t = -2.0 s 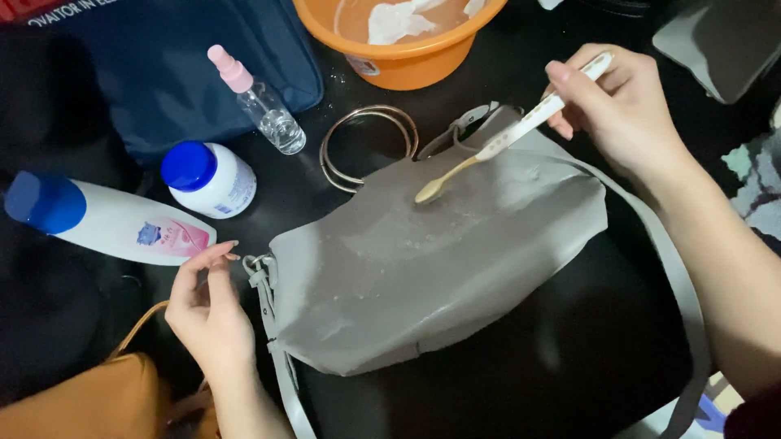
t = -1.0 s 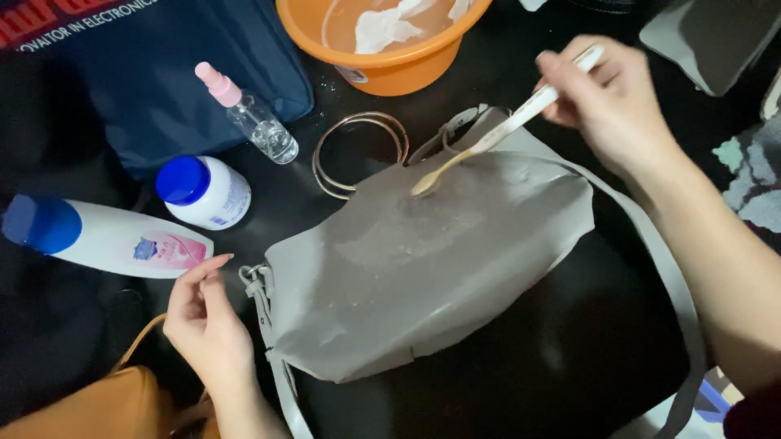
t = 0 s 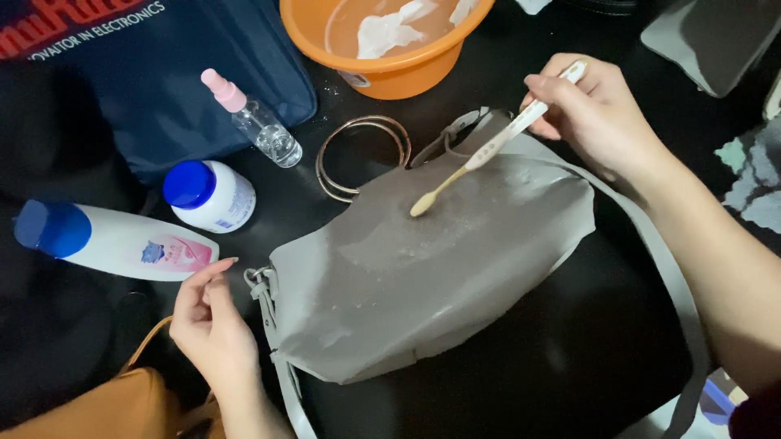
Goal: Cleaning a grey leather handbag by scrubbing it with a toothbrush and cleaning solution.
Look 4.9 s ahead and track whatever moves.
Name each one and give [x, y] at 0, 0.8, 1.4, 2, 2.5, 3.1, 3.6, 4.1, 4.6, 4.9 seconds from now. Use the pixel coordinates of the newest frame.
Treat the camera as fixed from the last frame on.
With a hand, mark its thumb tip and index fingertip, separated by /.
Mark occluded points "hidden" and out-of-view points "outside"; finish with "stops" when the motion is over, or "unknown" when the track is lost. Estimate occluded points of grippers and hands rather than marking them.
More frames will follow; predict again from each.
white toothbrush with yellow head: [499, 141] [498, 143] [506, 135] [501, 135] [505, 136] [501, 132] [534, 149] [519, 118] [530, 127] [526, 121]
right hand: [526, 81]/[533, 112] [529, 79]/[532, 107] [538, 68]/[548, 104] [537, 74]/[536, 99] [537, 68]/[544, 108] [538, 66]/[531, 104] [553, 82]/[564, 106] [556, 55]/[563, 84] [567, 50]/[574, 83] [565, 52]/[575, 79]

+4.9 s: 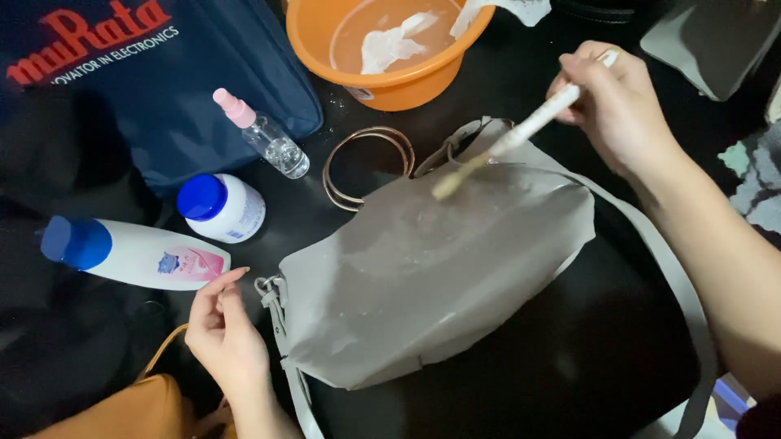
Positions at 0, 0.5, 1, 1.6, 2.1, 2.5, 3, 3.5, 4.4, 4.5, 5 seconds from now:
white toothbrush with yellow head: [526, 128] [539, 130] [533, 145] [509, 135] [510, 160] [492, 143] [490, 140] [488, 149] [480, 153] [497, 175] [488, 168]
right hand: [563, 61]/[573, 87] [573, 56]/[585, 90] [556, 74]/[571, 105] [547, 68]/[548, 104] [535, 91]/[530, 124] [528, 91]/[516, 120] [532, 85]/[515, 115] [530, 86]/[511, 125] [520, 96]/[504, 142] [526, 97]/[514, 145] [522, 101]/[506, 139]

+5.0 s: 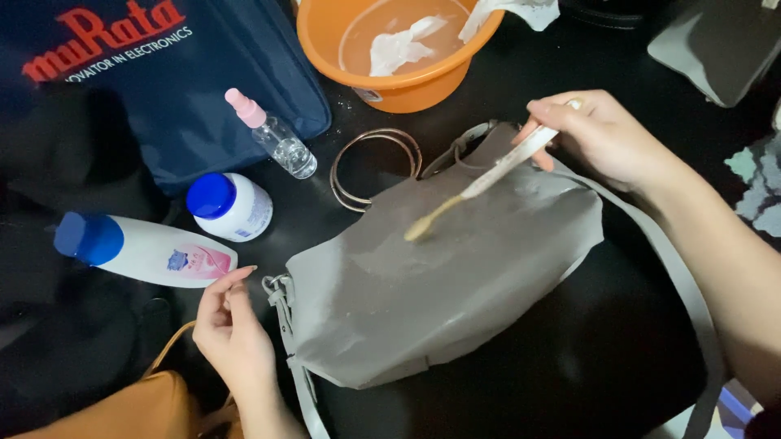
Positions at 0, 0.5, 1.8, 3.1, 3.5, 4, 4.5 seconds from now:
white toothbrush with yellow head: [494, 173] [497, 178] [511, 145] [499, 157] [520, 156] [531, 161] [547, 156]
left hand: [235, 286]/[250, 272] [237, 285]/[252, 272] [234, 291]/[250, 275] [241, 292]/[257, 278] [219, 305]/[237, 290] [207, 327]/[179, 309] [292, 243]/[296, 227]
right hand: [529, 107]/[513, 144] [530, 107]/[510, 147] [544, 90]/[550, 118] [526, 101]/[525, 136] [546, 87]/[547, 122] [550, 91]/[558, 129] [569, 79]/[574, 125]

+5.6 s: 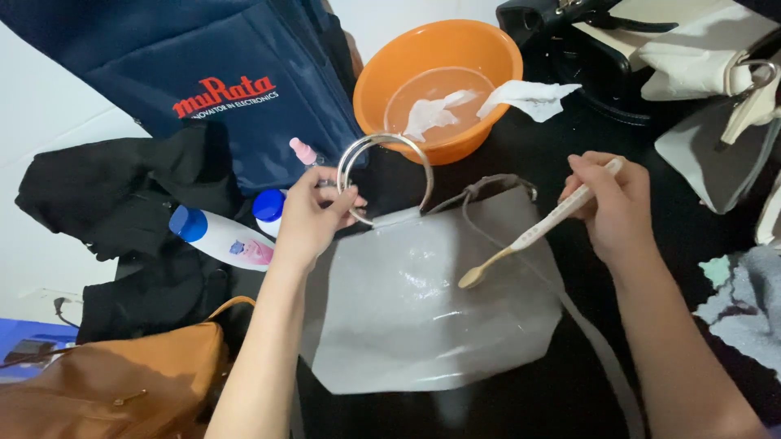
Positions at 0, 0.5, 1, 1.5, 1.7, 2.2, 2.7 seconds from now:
white toothbrush with yellow head: [542, 226] [539, 222] [538, 211] stops
grey leather handbag with ring handles: [430, 295] [440, 269] [441, 267] [441, 267] [441, 267] [437, 274] [441, 282]
left hand: [355, 187]/[347, 183] [388, 155]/[368, 149] [337, 188]/[322, 208] [384, 362]/[407, 350] [394, 328]/[416, 322] [387, 310]/[403, 323] [407, 346]/[424, 371]

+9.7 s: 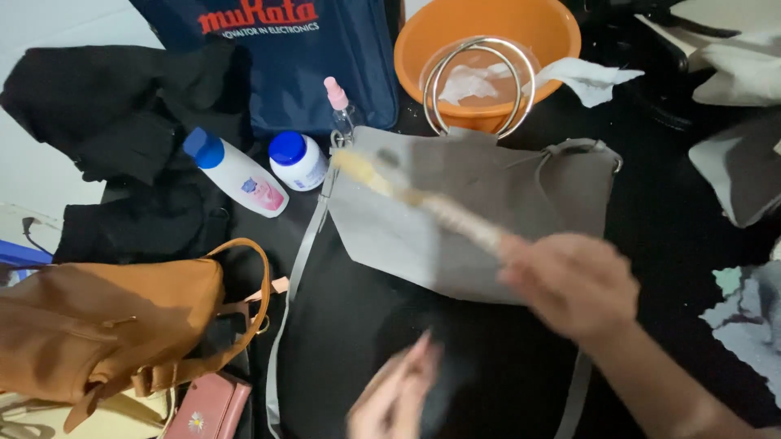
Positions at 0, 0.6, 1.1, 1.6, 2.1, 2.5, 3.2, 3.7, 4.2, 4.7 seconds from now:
white toothbrush with yellow head: [445, 213] [350, 269] [398, 288] [334, 280] [326, 294] [322, 285] [340, 288] [412, 288] [409, 295] [331, 303]
left hand: [433, 358]/[441, 312] [380, 306]/[412, 309] [367, 320]/[368, 292] [332, 309]/[330, 290] [312, 333]/[311, 312] [309, 318]/[310, 296] [337, 327]/[337, 297] [381, 323]/[380, 292] [388, 327]/[389, 300] [330, 324]/[330, 342]
right hand: [506, 270]/[510, 247] [531, 259]/[544, 226] [632, 163]/[629, 156] [631, 149]/[626, 145] [607, 158]/[594, 185] [594, 173]/[591, 164] [602, 172]/[608, 169] [602, 171]/[605, 171] [599, 172]/[600, 173] [597, 174]/[598, 177]

